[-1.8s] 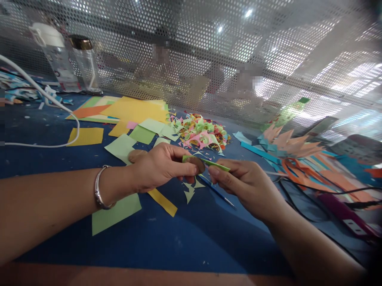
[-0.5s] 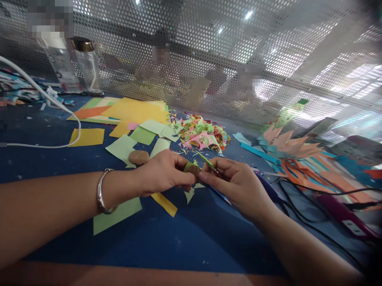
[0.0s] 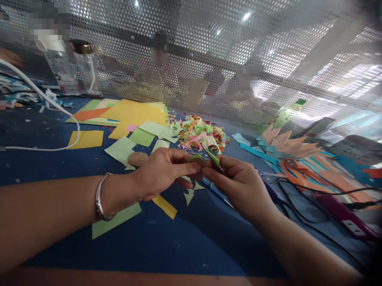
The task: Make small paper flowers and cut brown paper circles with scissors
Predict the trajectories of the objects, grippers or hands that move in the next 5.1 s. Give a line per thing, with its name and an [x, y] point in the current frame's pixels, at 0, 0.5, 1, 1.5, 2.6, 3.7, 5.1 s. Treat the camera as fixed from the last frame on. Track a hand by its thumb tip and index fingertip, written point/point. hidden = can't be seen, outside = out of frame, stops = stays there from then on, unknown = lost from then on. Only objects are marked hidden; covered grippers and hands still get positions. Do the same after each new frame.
left hand: [208, 168]/[204, 168] [209, 165]/[201, 164] [209, 167]/[205, 166] [211, 171]/[207, 167] [210, 169]/[205, 172] [203, 169]/[203, 171] [204, 170]/[199, 175]
right hand: [199, 173]/[202, 173] [207, 164]/[209, 178] [208, 168]/[206, 183] [209, 169]/[214, 187] [209, 171]/[215, 187] [209, 170]/[216, 188] [209, 170]/[218, 189]

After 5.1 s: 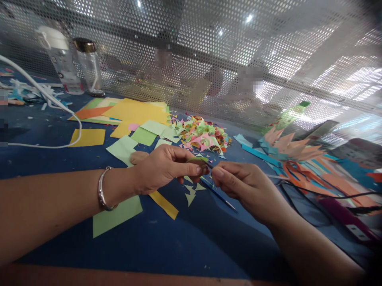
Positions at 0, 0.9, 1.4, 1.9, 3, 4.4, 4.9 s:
small bright green paper piece: [201, 159] [200, 158] [200, 159] [197, 160] [193, 162] stops
left hand: [206, 171]/[202, 175] [208, 170]/[205, 173] [207, 171]/[204, 174] [205, 172]/[198, 176] [202, 173]/[192, 177] [200, 178]/[203, 180] [198, 177]/[201, 182]

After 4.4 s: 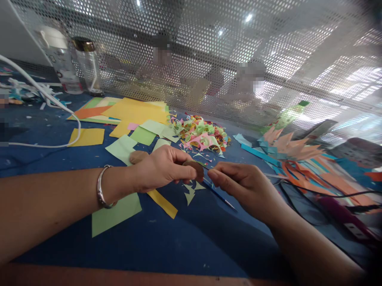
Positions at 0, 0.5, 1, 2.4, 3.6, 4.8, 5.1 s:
small brown paper circle: [196, 169] [196, 171] [195, 171] [195, 167] [200, 176] [188, 195] [188, 195]
purple-handled scissors: [208, 168] [206, 169] [208, 167] [205, 191] stops
small bright green paper piece: [191, 162] [191, 163] hidden [183, 166] [183, 157] [196, 172] [195, 169]
left hand: [199, 177]/[202, 180] [197, 177]/[200, 181] [196, 176]/[200, 181] [206, 174]/[182, 186] [198, 160]/[182, 172] [199, 173]/[192, 167] [196, 171]/[192, 164]
right hand: [206, 174]/[223, 192] [205, 174]/[224, 191] [207, 170]/[220, 189] [193, 188]/[202, 189] [206, 178]/[212, 186] [197, 184]/[196, 182] [199, 182]/[193, 181]

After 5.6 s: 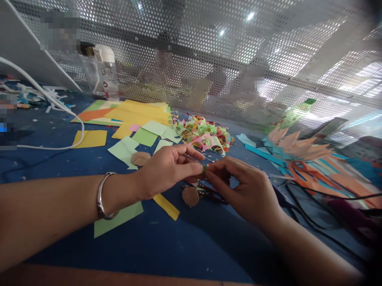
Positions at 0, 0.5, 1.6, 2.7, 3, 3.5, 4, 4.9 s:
small bright green paper piece: [205, 168] [202, 167] [199, 170] [202, 173] [199, 175] [201, 170] [200, 169] [204, 169]
left hand: [206, 168]/[205, 161] [205, 174]/[204, 164] [195, 179]/[198, 169] [203, 172]/[198, 173] [200, 187]/[199, 181] [206, 174]/[198, 165] [202, 169]/[198, 167] [211, 177]/[202, 174]
right hand: [207, 173]/[208, 178] [206, 172]/[208, 177] [204, 177]/[208, 186] [205, 174]/[208, 182] [203, 177]/[206, 184] [209, 174]/[205, 170] [206, 176]/[203, 178] [206, 173]/[207, 176]

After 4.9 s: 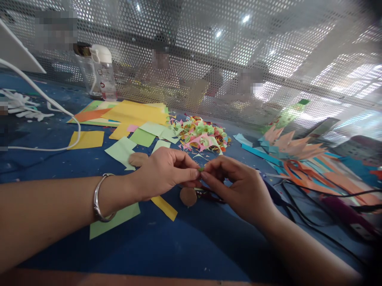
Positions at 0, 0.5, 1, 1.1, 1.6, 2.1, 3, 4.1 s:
left hand: [208, 177]/[199, 174] [201, 177]/[198, 179] [199, 153]/[196, 160] [204, 161]/[202, 164] [207, 176]/[203, 164] [208, 172]/[197, 167] [200, 166]/[195, 164] [201, 173]/[196, 163]
right hand: [203, 173]/[205, 176] [203, 173]/[203, 177] [208, 167]/[209, 171] [206, 168]/[208, 172] [206, 166]/[206, 172] [204, 167]/[205, 172] [204, 166]/[204, 171] [201, 168]/[202, 174]

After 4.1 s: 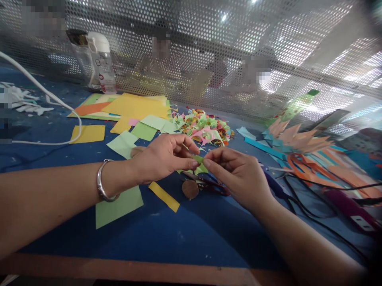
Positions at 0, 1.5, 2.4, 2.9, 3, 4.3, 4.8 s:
larger brown paper circle: [137, 151] [186, 162] [198, 163] [200, 161] [200, 162] [195, 165] [189, 172]
small bright green paper piece: [199, 160] [176, 183] [176, 183] [176, 183] [176, 183] [176, 183] hidden
pale green paper square: [119, 204] [119, 204] [118, 199] [117, 199] [117, 200] [186, 156] [185, 163]
left hand: [203, 166]/[198, 156] [186, 166]/[188, 153] [128, 181]/[138, 167] [126, 177]/[133, 174] [124, 174]/[132, 177] [200, 153]/[191, 159] [204, 156]/[194, 173]
right hand: [203, 161]/[203, 167] [193, 169]/[193, 167] [201, 164]/[208, 174] [203, 162]/[209, 171] [202, 162]/[209, 171] [196, 164]/[206, 174] [191, 170]/[204, 182]

